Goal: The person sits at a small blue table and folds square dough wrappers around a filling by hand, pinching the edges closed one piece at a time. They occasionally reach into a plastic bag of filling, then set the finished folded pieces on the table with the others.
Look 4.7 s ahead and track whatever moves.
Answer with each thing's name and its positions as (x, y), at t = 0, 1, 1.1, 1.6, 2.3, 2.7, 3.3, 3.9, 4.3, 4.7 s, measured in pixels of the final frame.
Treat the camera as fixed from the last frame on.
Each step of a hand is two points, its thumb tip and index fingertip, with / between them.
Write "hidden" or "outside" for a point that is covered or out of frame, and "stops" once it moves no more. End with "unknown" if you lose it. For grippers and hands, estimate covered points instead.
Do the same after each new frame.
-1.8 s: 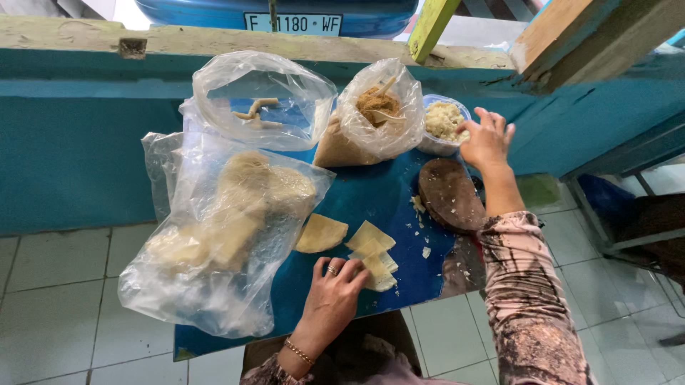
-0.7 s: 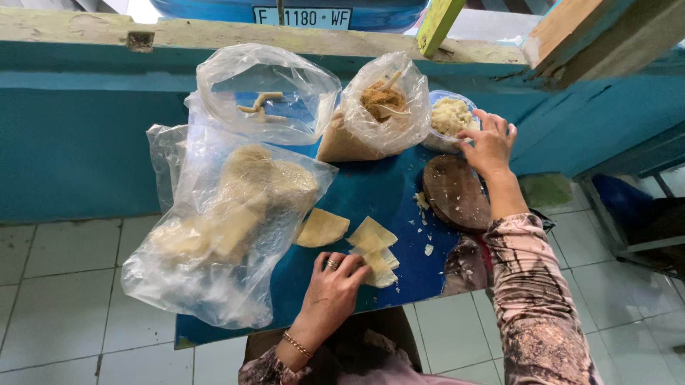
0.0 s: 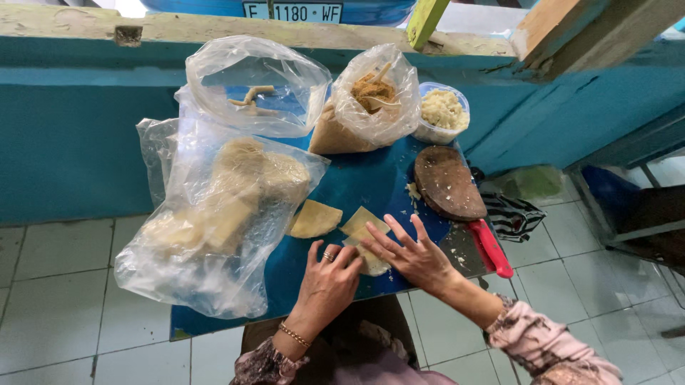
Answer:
right hand: (387, 252)/(363, 236) (417, 180)/(399, 168) (444, 143)/(449, 117) (462, 127)/(454, 121) (386, 222)/(362, 212) (401, 227)/(378, 217) (454, 133)/(453, 124) (395, 236)/(369, 219) (400, 216)/(380, 199) (401, 240)/(384, 221)

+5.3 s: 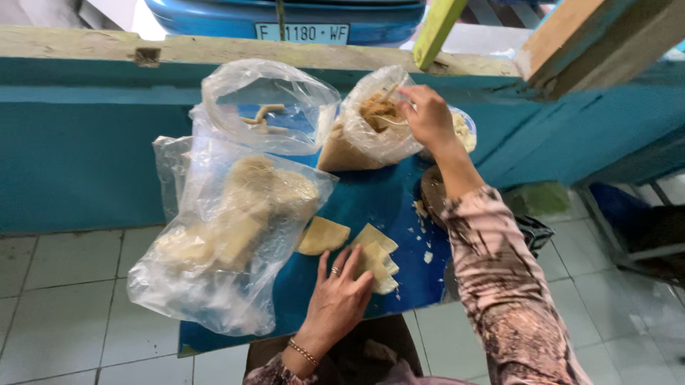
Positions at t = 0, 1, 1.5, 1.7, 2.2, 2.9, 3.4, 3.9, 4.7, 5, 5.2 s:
white plastic spoon: (393, 122) (402, 147) (391, 273) (391, 272) (388, 269) (411, 121) (389, 123) stops
left hand: (366, 290)/(364, 281) (348, 266)/(354, 255) (358, 287)/(377, 269) (358, 289)/(377, 271) (360, 296)/(378, 275) (355, 277)/(346, 275) (355, 277)/(350, 276) (356, 281)/(352, 277) (362, 293)/(365, 283) (361, 293)/(365, 284) (354, 296)/(362, 289)
right hand: (399, 105)/(395, 96) (424, 150)/(416, 148) (408, 274)/(401, 267) (411, 272)/(403, 265) (412, 272)/(405, 264) (433, 120)/(428, 119) (396, 258)/(402, 255) (383, 281)/(391, 275) (379, 296)/(374, 274) stops

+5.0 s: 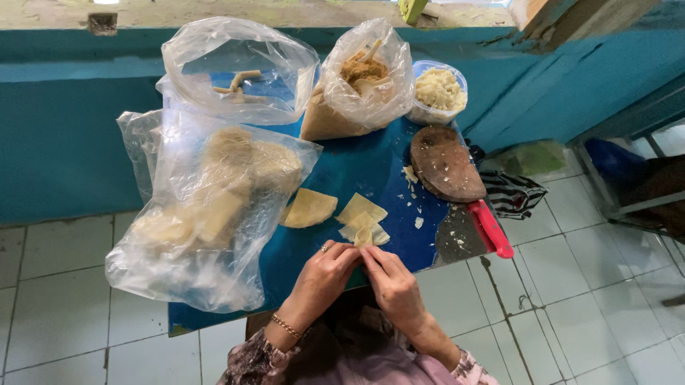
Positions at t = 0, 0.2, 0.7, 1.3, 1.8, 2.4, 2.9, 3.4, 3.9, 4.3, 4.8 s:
pale dough wrapper (first): (362, 242) (363, 242) (363, 244) (361, 240) (362, 242) (370, 257) (372, 260) (371, 262) (373, 261) (373, 262) (370, 258)
left hand: (354, 263)/(358, 254) (348, 266)/(355, 259) (356, 247)/(355, 248) (353, 237)/(352, 231) (348, 239)/(354, 231) (348, 237)/(347, 229) (370, 277)/(368, 272) (366, 270)/(361, 270) (360, 271)/(367, 266) (367, 271)/(365, 269) (364, 263)/(366, 259)
right hand: (371, 268)/(365, 248) (372, 265)/(365, 249) (370, 248)/(366, 243) (370, 246)/(365, 241) (374, 255)/(365, 244) (374, 266)/(374, 263) (376, 267)/(381, 265) (373, 272)/(373, 267) (377, 264)/(378, 258) (377, 267)/(377, 261) (375, 275)/(377, 252)

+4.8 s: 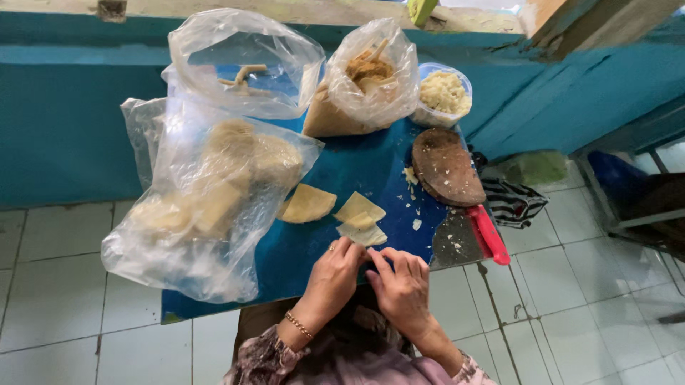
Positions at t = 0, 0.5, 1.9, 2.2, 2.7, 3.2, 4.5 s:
pale dough wrapper (first): (366, 257) (366, 260) (220, 74) stops
pale dough wrapper (second): (362, 232) (362, 232) (367, 244) (371, 247) (372, 246) (372, 246) (366, 245)
white plastic spoon: (378, 82) (378, 82) (402, 73) (398, 113) (381, 236) (381, 240) (377, 85)
left hand: (359, 262)/(362, 258) (367, 265)/(365, 261) (364, 271)/(357, 256) (360, 270)/(358, 253) (357, 256)/(369, 239) (355, 263)/(365, 249) (354, 254)/(349, 242)
right hand: (370, 274)/(373, 251) (371, 264)/(369, 254) (417, 63)/(415, 70) (422, 109)/(415, 111) (402, 236)/(398, 231) (407, 244)/(401, 234) (380, 251)/(387, 247)

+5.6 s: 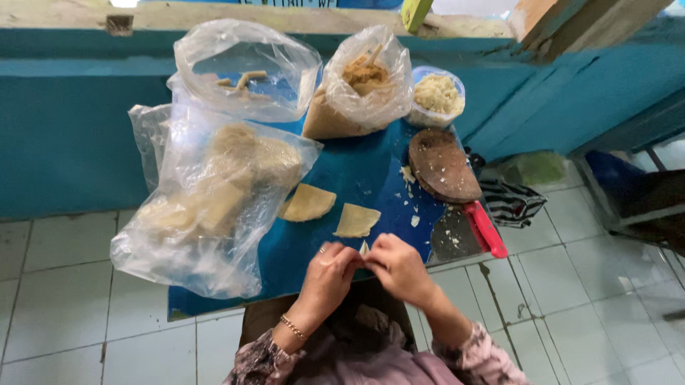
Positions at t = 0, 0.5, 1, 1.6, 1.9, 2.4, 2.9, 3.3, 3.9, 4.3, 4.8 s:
pale dough wrapper (second): (364, 255) (365, 256) (364, 261) (366, 258) (363, 246) (358, 156) (242, 67) stops
white plastic spoon: (372, 89) (372, 89) (372, 89) (372, 89) (372, 89) (372, 89) (388, 90) (394, 84) (378, 86) (391, 90) (375, 221)
left hand: (356, 261)/(355, 262) (360, 274)/(357, 260) (361, 271)/(360, 269) (361, 264)/(361, 261) (358, 253)/(360, 246) (370, 254)/(368, 242) (376, 267)/(373, 237) (373, 259)/(370, 239) (364, 256)/(365, 233) (368, 263)/(371, 243) (354, 247)/(360, 227)
right hand: (367, 264)/(367, 259) (372, 271)/(368, 260) (371, 266)/(376, 261) (376, 266)/(370, 253) (366, 265)/(368, 244) (368, 164)/(362, 155) (388, 91)/(391, 90) (407, 81)/(408, 86) (384, 77)/(387, 78) (406, 90)/(404, 91) (395, 220)/(390, 216)

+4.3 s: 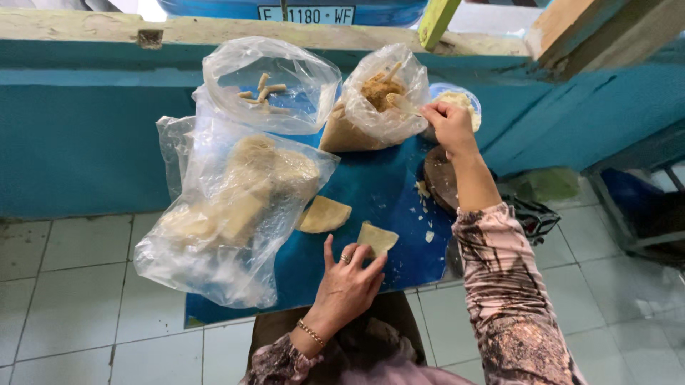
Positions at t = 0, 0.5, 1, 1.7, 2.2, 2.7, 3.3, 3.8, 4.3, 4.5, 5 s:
white plastic spoon: (407, 105) (388, 235) (386, 235) (419, 118) (390, 103) stops
left hand: (380, 276)/(383, 257) (367, 260)/(373, 240) (367, 264)/(376, 242) (363, 264)/(371, 245) (363, 260)/(354, 257) (356, 254)/(350, 252) (366, 262)/(362, 255) (363, 276)/(373, 268) (369, 252)/(366, 250) (368, 251)/(363, 249) (372, 257)/(368, 258)
right hand: (421, 105)/(419, 107) (408, 234)/(403, 230) (412, 237)/(399, 230) (440, 119)/(439, 118) (395, 228)/(402, 220) (396, 248)/(399, 245) (384, 265)/(383, 258) (382, 275)/(379, 256) (380, 255)/(380, 248) (380, 265)/(378, 256) (382, 258)/(385, 253)

